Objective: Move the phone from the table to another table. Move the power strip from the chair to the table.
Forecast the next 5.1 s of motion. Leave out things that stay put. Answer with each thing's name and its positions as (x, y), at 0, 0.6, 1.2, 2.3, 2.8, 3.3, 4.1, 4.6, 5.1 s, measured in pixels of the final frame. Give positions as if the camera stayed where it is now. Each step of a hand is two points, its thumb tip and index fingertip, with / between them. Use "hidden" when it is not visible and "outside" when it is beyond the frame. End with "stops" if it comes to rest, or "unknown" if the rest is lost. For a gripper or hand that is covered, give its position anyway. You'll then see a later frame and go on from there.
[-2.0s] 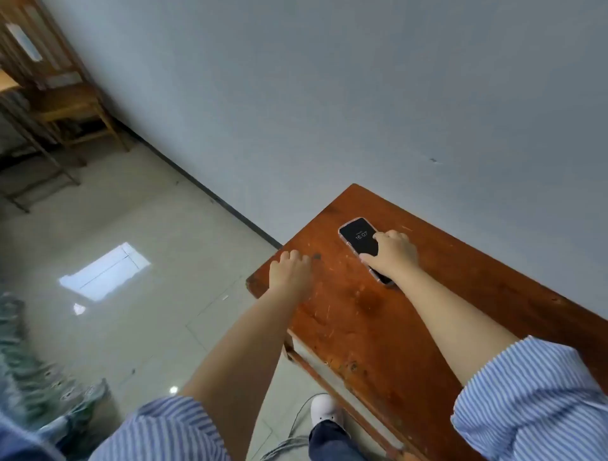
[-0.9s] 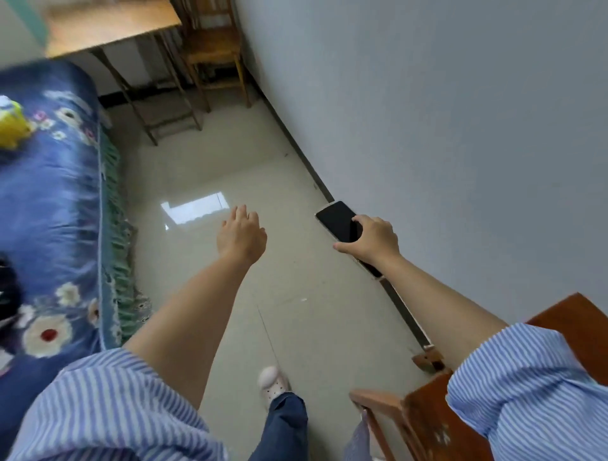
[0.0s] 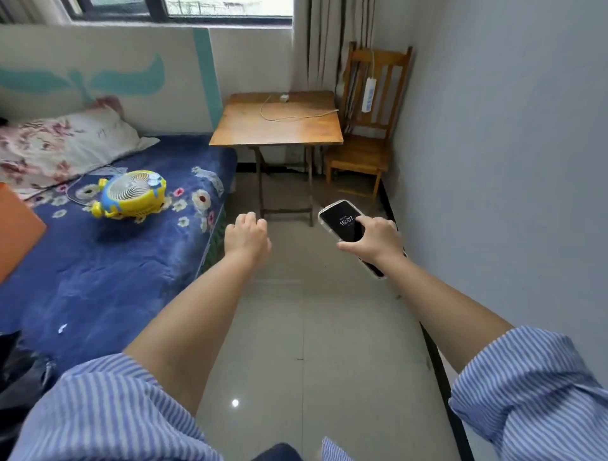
black phone in clear case: (357, 237) (293, 120) (264, 99) (237, 128) stops
left hand: (263, 236)/(257, 228) (229, 121)/(225, 120) (217, 101)/(214, 102) (222, 140)/(219, 136) (234, 113)/(236, 108) (294, 102)/(297, 96) (354, 80)/(353, 79) (371, 71)/(368, 77) (374, 67)/(372, 73)
right hand: (336, 243)/(355, 226) (278, 119)/(291, 111) (252, 97)/(262, 96) (229, 129)/(235, 123) (256, 108)/(260, 111) (322, 95)/(327, 96) (393, 69)/(394, 70) (395, 58)/(396, 54) (391, 64)/(390, 55)

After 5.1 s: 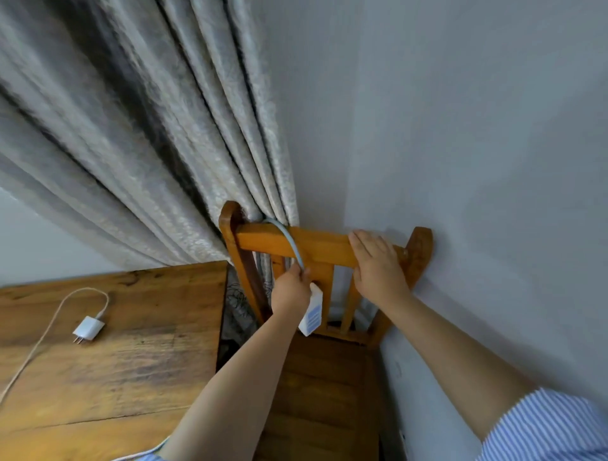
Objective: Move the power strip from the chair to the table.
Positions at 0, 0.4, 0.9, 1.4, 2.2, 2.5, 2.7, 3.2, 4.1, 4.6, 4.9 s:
white power strip: (310, 309) (283, 317) (239, 318) (158, 436) outside outside outside (61, 370) (82, 370) (104, 358) (96, 360)
left hand: (305, 267)/(303, 274) (251, 241)/(253, 254) (208, 238)/(210, 248) (118, 335)/(119, 362) outside outside (2, 398)/(29, 380) (97, 359)/(109, 342) (77, 384)/(84, 348) (73, 381)/(72, 354) (38, 414)/(20, 403)
right hand: (358, 265)/(351, 231) (354, 284)/(358, 245) (348, 273)/(351, 231) (226, 312)/(215, 274) outside (3, 452)/outside (99, 383)/(113, 403) (174, 337)/(174, 321) (161, 350)/(160, 342) (165, 341)/(171, 333) (110, 341)/(114, 333)

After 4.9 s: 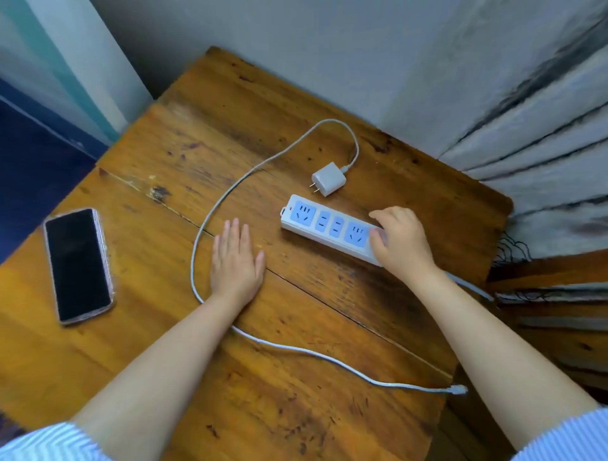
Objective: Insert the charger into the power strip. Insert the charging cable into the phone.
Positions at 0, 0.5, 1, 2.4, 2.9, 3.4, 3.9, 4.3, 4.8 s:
white charger plug: (329, 179) (327, 181) (338, 217) hidden (321, 212) (322, 218) stops
white charging cable: (196, 290) (196, 290) (196, 290) (196, 290) (196, 290) (206, 320) (191, 327) (69, 361) (36, 296)
left hand: (258, 247)/(241, 220) (260, 246)/(240, 217) (261, 247)/(240, 218) (261, 244)/(241, 217) (255, 245)/(239, 221) (265, 324)/(260, 302) (233, 340)/(235, 332) (133, 312)/(149, 280) (67, 296)/(126, 266)
right hand: (374, 225)/(373, 214) (335, 191)/(320, 163) (333, 227)/(328, 203) (315, 225)/(317, 216) (327, 250)/(319, 243) (369, 376)/(368, 359) (391, 351)/(383, 338) (297, 317)/(284, 297) (182, 283)/(172, 280)

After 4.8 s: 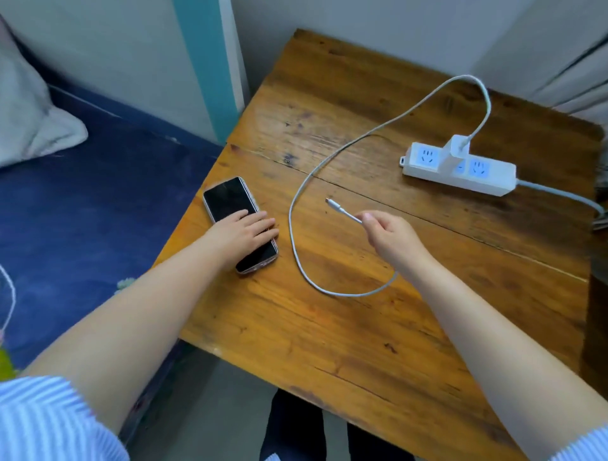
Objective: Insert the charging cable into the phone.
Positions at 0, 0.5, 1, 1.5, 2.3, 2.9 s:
black phone in clear case: (240, 225) (239, 227) (257, 250) (251, 252) (236, 268) (251, 230)
white charging cable: (291, 219) (284, 214) (285, 207) (272, 199) (296, 217) (308, 207)
left hand: (236, 253)/(280, 223) (248, 260)/(271, 204) (260, 283)/(277, 220) (257, 287)/(274, 222) (257, 297)/(273, 238) (265, 261)/(291, 209)
right hand: (363, 216)/(347, 218) (331, 238)/(323, 250) (308, 257)/(308, 256) (296, 253)/(299, 254) (346, 281)/(355, 286) (350, 274)/(366, 282)

